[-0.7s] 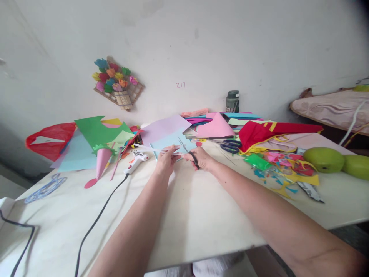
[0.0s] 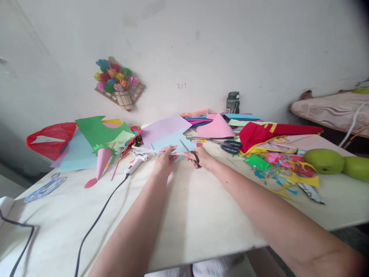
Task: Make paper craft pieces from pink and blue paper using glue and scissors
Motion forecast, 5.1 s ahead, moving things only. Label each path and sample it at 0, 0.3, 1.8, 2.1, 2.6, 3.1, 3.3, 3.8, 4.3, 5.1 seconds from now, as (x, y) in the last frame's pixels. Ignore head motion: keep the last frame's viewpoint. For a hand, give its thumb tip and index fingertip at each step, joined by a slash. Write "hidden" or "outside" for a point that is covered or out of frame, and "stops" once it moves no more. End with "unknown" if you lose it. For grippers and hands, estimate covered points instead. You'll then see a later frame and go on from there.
black-handled scissors: (192, 155) (197, 145) (208, 147) stops
translucent glue stick: (150, 151) (154, 146) (163, 146) (163, 145) (160, 145) (162, 139) (166, 141) (180, 152) (184, 149) (161, 155)
translucent glue stick: (150, 149) (155, 144) (163, 151) (163, 150) (161, 150) (187, 128) (211, 128) (211, 143) stops
left hand: (173, 146)/(173, 147) (169, 146)/(171, 146) (173, 147)/(174, 143) (174, 146)/(175, 142) (170, 143)/(172, 143) (164, 139)/(172, 143) (167, 140)/(175, 147) (179, 148)/(180, 152) (147, 157)/(143, 157) (138, 162)/(133, 166)
right hand: (181, 153)/(188, 160) (192, 150)/(196, 150) (245, 122)/(230, 122) (180, 155)/(185, 161) (177, 151)/(180, 159) (191, 142)/(190, 148) (213, 138)/(213, 141) (181, 143)/(184, 153) (182, 147)/(182, 151) (162, 155)/(165, 161)

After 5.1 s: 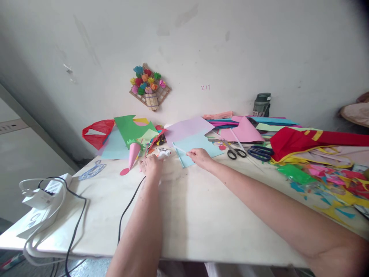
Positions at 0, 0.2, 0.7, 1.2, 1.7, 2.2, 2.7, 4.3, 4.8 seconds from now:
white hot glue gun: (163, 154) (164, 153) (166, 149) (167, 145) (170, 141) (172, 137) (172, 137) (186, 127) (209, 133)
translucent glue stick: (186, 153) (186, 156) (186, 159) (188, 162) (189, 161) (188, 161) (189, 162) (209, 147) (239, 151)
left hand: (163, 158)/(159, 161) (163, 156)/(158, 159) (166, 154)/(161, 157) (167, 152)/(162, 154) (169, 149)/(165, 150) (169, 149)/(165, 148) (169, 148)/(165, 148) (186, 135)/(182, 136) (200, 149)/(198, 146)
right hand: (187, 154)/(189, 160) (184, 156)/(184, 161) (184, 157)/(184, 162) (184, 158)/(184, 162) (185, 154)/(184, 159) (184, 151)/(182, 156) (183, 150)/(183, 156) (194, 140)/(190, 141) (201, 136)/(201, 137)

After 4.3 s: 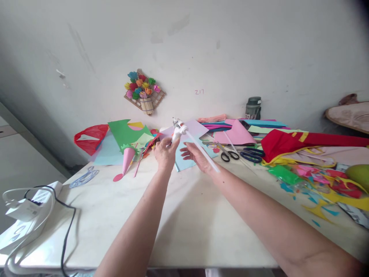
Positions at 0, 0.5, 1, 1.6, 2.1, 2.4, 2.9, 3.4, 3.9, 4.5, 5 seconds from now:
white hot glue gun: (179, 131) (202, 137) (191, 142) (182, 141) (181, 145) (180, 145) (177, 144) stops
translucent glue stick: (202, 151) (230, 153) (220, 144) (208, 142) (206, 140) (203, 138) (196, 134) (196, 131) (194, 131) stops
left hand: (179, 139)/(176, 140) (193, 152)/(191, 149) (177, 162)/(172, 163) (167, 166)/(168, 165) (169, 164)/(174, 159) stops
right hand: (187, 144)/(183, 145) (194, 140)/(194, 141) (184, 147)/(186, 148) (176, 147)/(177, 147) (177, 152)/(178, 152) (176, 153)/(177, 152) (172, 151)/(174, 151) (171, 148)/(176, 152) (171, 149)/(176, 153) (171, 147)/(175, 151) (169, 146)/(174, 150)

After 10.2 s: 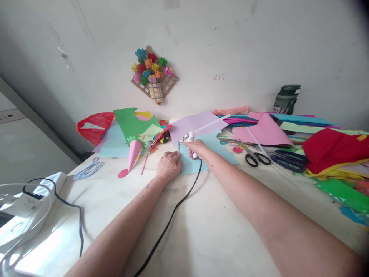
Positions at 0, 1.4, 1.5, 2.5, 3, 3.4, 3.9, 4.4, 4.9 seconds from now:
white hot glue gun: (190, 138) (192, 142) (192, 142) (193, 145) (194, 147) (195, 147) (195, 149) stops
translucent glue stick: (211, 124) (216, 128) (217, 127) (219, 129) (221, 131) (223, 131) (224, 132) stops
left hand: (180, 161)/(182, 156) (178, 163)/(180, 157) (178, 163)/(177, 156) (179, 162)/(176, 157) (178, 162)/(175, 156) (178, 162)/(175, 156) (179, 162)/(176, 156) (179, 163)/(176, 156) (184, 167)/(177, 156)
right hand: (182, 143)/(187, 148) (184, 148)/(190, 152) (185, 149)/(190, 153) (186, 152)/(191, 156) (187, 154)/(192, 158) (187, 155)/(193, 159) (187, 157)/(194, 161) (190, 160)/(196, 164) (190, 159)/(196, 164)

